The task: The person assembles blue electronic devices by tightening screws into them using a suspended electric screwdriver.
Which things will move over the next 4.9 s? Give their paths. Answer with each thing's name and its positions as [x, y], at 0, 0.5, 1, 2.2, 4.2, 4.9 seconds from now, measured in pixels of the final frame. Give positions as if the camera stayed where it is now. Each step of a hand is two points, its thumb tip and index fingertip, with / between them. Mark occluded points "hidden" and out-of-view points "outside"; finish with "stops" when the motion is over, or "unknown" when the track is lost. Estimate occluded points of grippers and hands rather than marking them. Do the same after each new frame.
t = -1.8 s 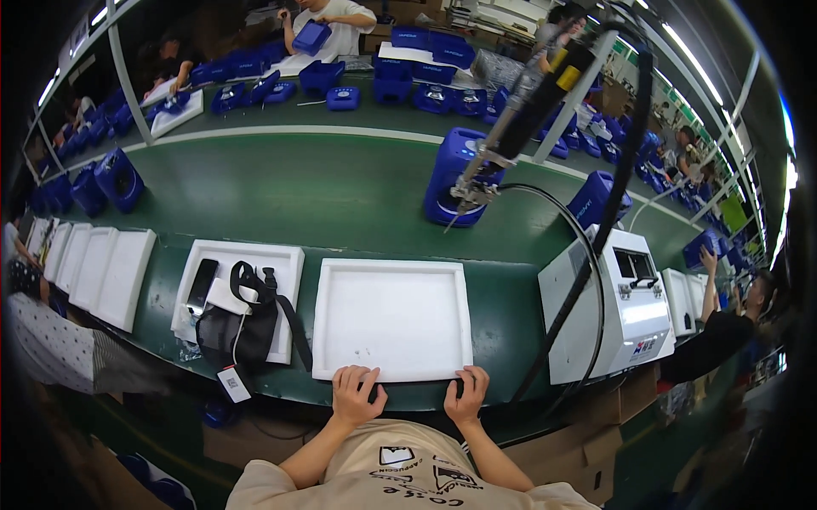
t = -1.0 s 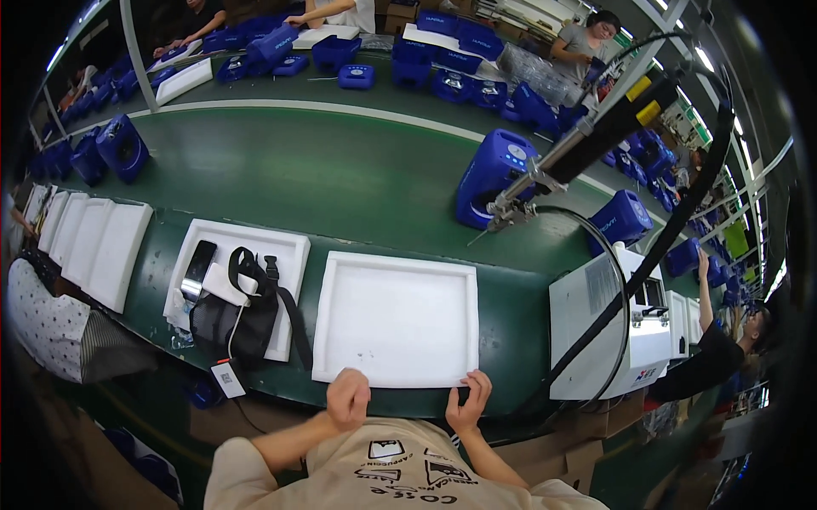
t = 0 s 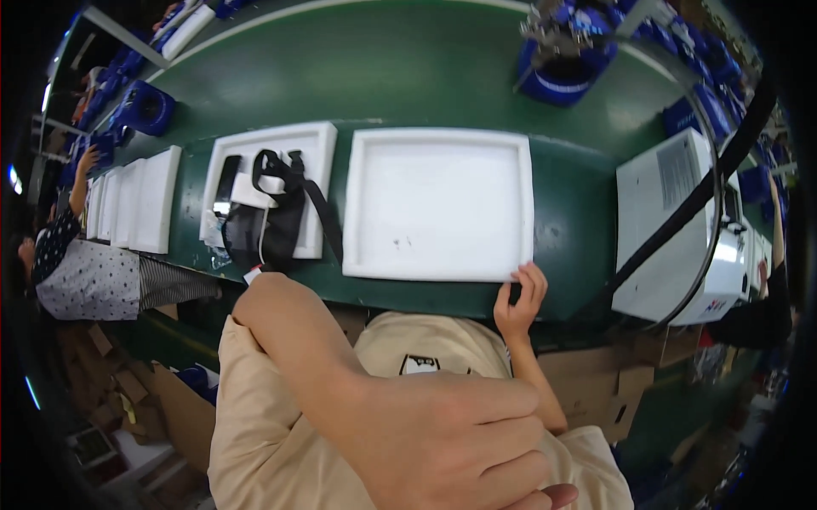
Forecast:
left hand: [599, 477]/[533, 493] [574, 429]/[518, 434] [389, 178]/[379, 188] [379, 136]/[371, 138] stops
right hand: [513, 282]/[517, 273] [515, 285]/[518, 277] [513, 284]/[515, 277] [515, 284]/[519, 275] outside outside

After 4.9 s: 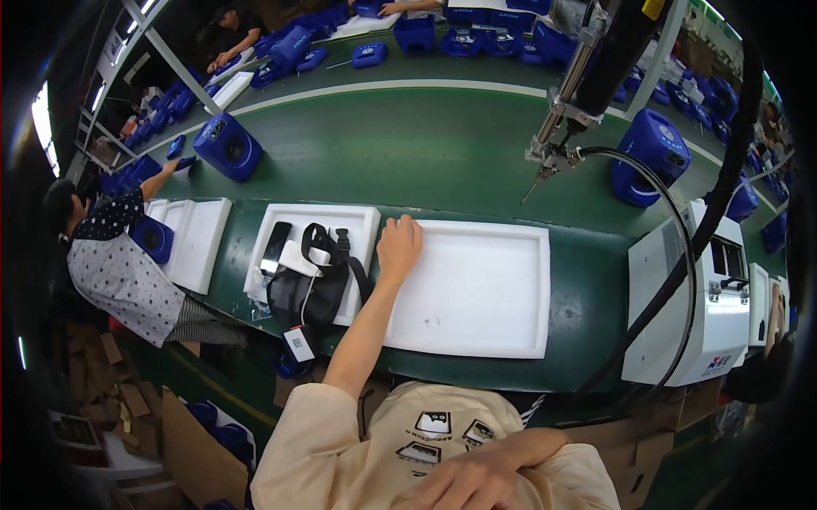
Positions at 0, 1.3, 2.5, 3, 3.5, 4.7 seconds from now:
blue portable speaker: [229, 147] [229, 147] [229, 147] [251, 125] [289, 118] [469, 290]
suspended electric screwdriver: [587, 83] [587, 83] hidden hidden hidden [671, 124]
left hand: [415, 224]/[409, 224] [413, 223]/[407, 223] [282, 144]/[265, 145] [238, 115]/[230, 158] [261, 121]/[256, 160] [439, 246]/[433, 197]
right hand: outside outside [497, 373]/[497, 365] [496, 386]/[502, 378] [495, 387]/[500, 377] [719, 19]/[710, 24]

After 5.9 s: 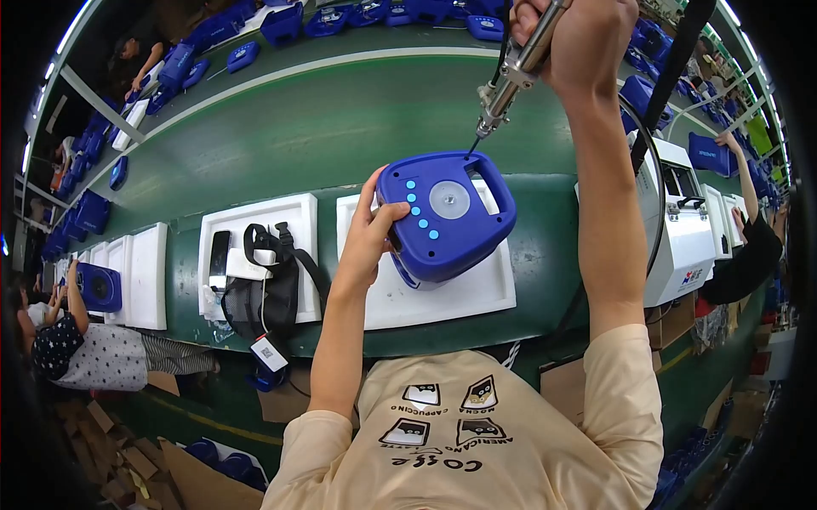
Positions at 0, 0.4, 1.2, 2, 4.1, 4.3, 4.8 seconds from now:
suspended electric screwdriver: [527, 54] [524, 56] [651, 140] hidden [587, 175] [566, 174] [524, 194]

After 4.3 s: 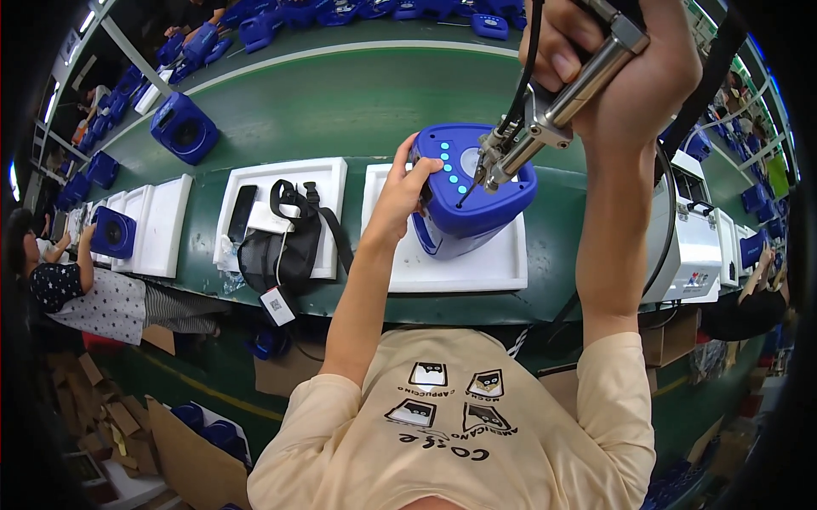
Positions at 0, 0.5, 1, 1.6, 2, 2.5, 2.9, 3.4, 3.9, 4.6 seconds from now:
blue portable speaker: [470, 189] [470, 190] [473, 188] [397, 238] [425, 220] [450, 82] [432, 68] stops
blue portable speaker: [185, 127] [185, 127] [185, 127] [185, 127] [185, 127] [185, 127] [185, 127] [185, 127] [207, 92] [257, 60]
suspended electric screwdriver: [577, 89] [549, 107] [653, 122] [625, 100] [644, 88] [665, 102] [619, 62] [594, 72] [583, 79] [591, 80]
left hand: [440, 161]/[422, 136] [434, 164]/[420, 142] [426, 161]/[413, 138] [312, 253]/[324, 208] [357, 233]/[350, 182] [410, 47]/[390, 44] [418, 45]/[384, 58] [290, 106]/[264, 113] [187, 105]/[183, 143] [219, 88]/[206, 101]

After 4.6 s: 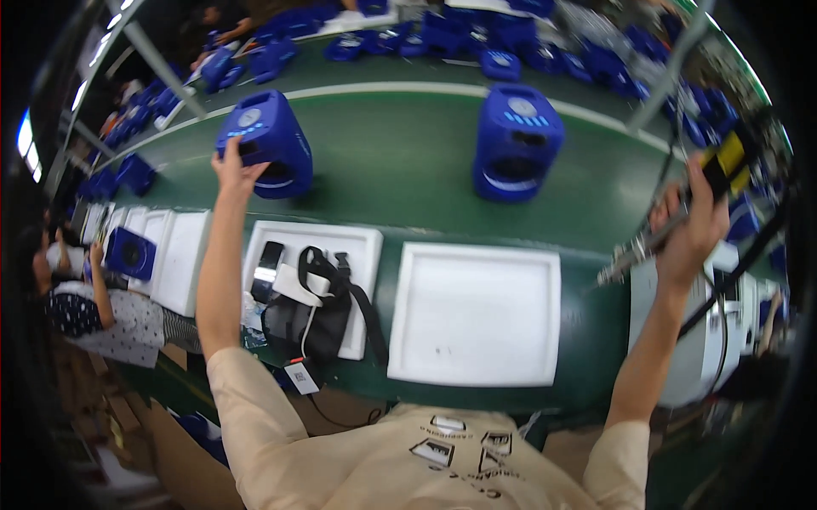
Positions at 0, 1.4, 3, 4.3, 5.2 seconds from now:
blue portable speaker: [268, 145] [542, 382] [533, 397] [560, 407] [522, 390]
suspended electric screwdriver: [683, 210] [746, 186] [759, 289] [746, 369] [602, 250]
left hand: [240, 132]/[227, 142] [490, 287]/[474, 245] [495, 285]/[482, 242] [489, 284]/[476, 240] [500, 292]/[489, 247]

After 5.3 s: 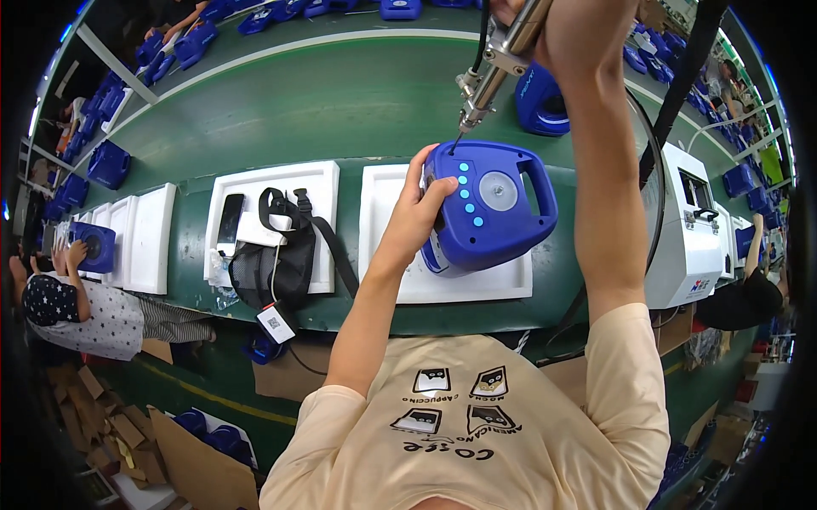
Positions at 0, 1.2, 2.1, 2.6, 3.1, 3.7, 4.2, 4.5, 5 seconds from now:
blue portable speaker: [486, 207] [513, 254] [543, 256] [545, 247] [570, 242] [492, 70] [577, 104] stops
suspended electric screwdriver: [511, 45] [668, 202] hidden hidden [638, 126] [677, 122] [664, 125] [671, 142] [677, 167]
left hand: [455, 178]/[440, 148] [452, 178]/[438, 150] [452, 225]/[432, 172] [461, 296]/[424, 218] [425, 240]/[400, 179] [404, 37]/[387, 47] [496, 120]/[475, 112] [559, 199]/[562, 188] [582, 205]/[584, 201]

